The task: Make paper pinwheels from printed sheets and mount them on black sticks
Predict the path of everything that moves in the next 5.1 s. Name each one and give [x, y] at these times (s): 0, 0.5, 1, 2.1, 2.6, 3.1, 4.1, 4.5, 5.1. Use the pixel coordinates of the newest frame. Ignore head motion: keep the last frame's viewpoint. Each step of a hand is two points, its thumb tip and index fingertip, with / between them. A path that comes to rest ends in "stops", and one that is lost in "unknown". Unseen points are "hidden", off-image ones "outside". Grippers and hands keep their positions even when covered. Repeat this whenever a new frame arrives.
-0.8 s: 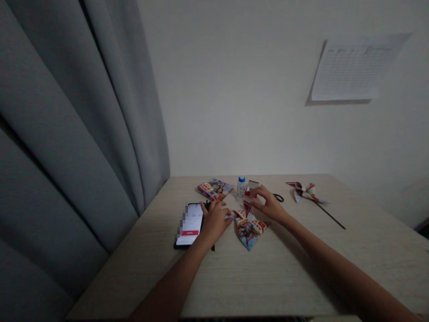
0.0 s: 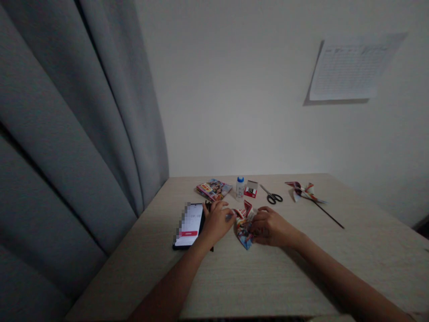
left hand: [235, 216]/[234, 218] [241, 222]/[240, 218] [240, 224]/[240, 217] [242, 222]/[246, 217] [241, 224]/[247, 219] [242, 224]/[246, 220] [242, 223]/[243, 222] [243, 224]/[244, 221] [242, 221]/[244, 215]
right hand: [254, 241]/[251, 236] [260, 232]/[244, 227] [254, 226]/[249, 227] [251, 221]/[250, 223] [251, 221]/[251, 224] [251, 224]/[250, 220] stops

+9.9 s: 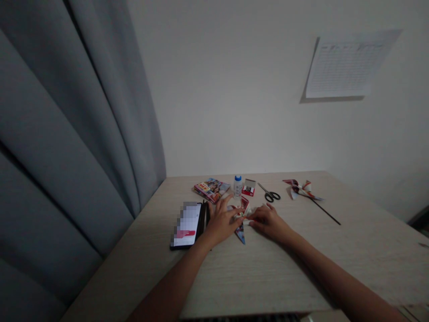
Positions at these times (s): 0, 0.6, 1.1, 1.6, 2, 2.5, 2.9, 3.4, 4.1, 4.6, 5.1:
printed paper pinwheel without a stick: [242, 219] [242, 219] [242, 219] [243, 220] [242, 219] [243, 218] [242, 219] [242, 220] [248, 227] [249, 222] [250, 221]
left hand: [242, 219]/[244, 210] [242, 221]/[243, 217] [243, 219]/[245, 213] [244, 221]/[243, 222] [243, 219]/[244, 214] [244, 222]/[246, 219] [244, 222]/[244, 219] [242, 218]/[243, 214] [240, 218]/[240, 218] [241, 223]/[240, 222] [240, 221]/[239, 218]
right hand: [250, 223]/[247, 220] [250, 224]/[248, 220] [251, 223]/[248, 220] [251, 223]/[249, 221] [250, 223]/[247, 220] [250, 223]/[247, 221] [250, 222]/[248, 220] [252, 223]/[248, 220] [263, 223]/[255, 224] [259, 212]/[250, 212] [261, 207]/[255, 206]

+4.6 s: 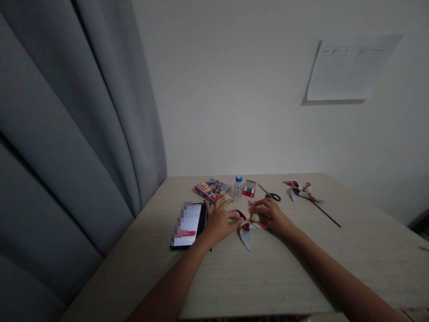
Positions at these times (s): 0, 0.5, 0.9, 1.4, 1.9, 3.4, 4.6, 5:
left hand: [241, 224]/[240, 223] [240, 222]/[239, 219] [238, 219]/[241, 213] stops
right hand: [259, 214]/[250, 213] [261, 208]/[255, 207] [258, 199]/[255, 199] [251, 195]/[250, 194] [254, 195]/[251, 193] [251, 193]/[248, 193] [251, 194]/[251, 196] [251, 200]/[251, 203]

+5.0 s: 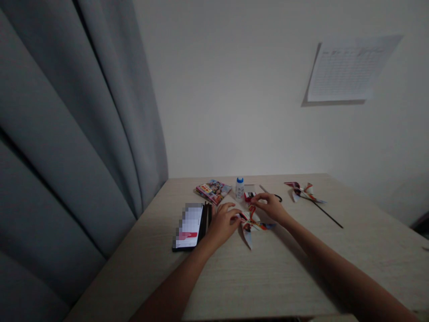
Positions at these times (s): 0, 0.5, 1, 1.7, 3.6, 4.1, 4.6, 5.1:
right hand: [252, 201]/[252, 204] [247, 209]/[246, 210] [245, 213]/[241, 213] [246, 212]/[245, 212] [254, 219]/[253, 219] [253, 218]/[253, 219] stops

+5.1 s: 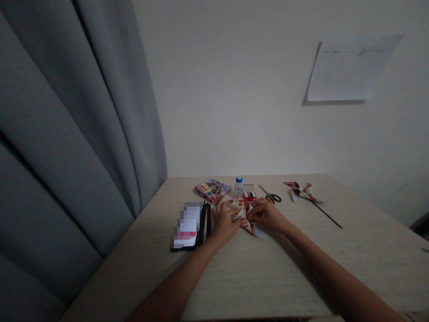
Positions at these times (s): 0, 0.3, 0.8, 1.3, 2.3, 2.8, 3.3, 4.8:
right hand: [249, 219]/[249, 220] [249, 219]/[248, 220] [249, 220]/[248, 220] [249, 218]/[249, 219] [249, 222]/[244, 202] [248, 220]/[244, 206] [248, 220]/[245, 207] [247, 220]/[245, 212]

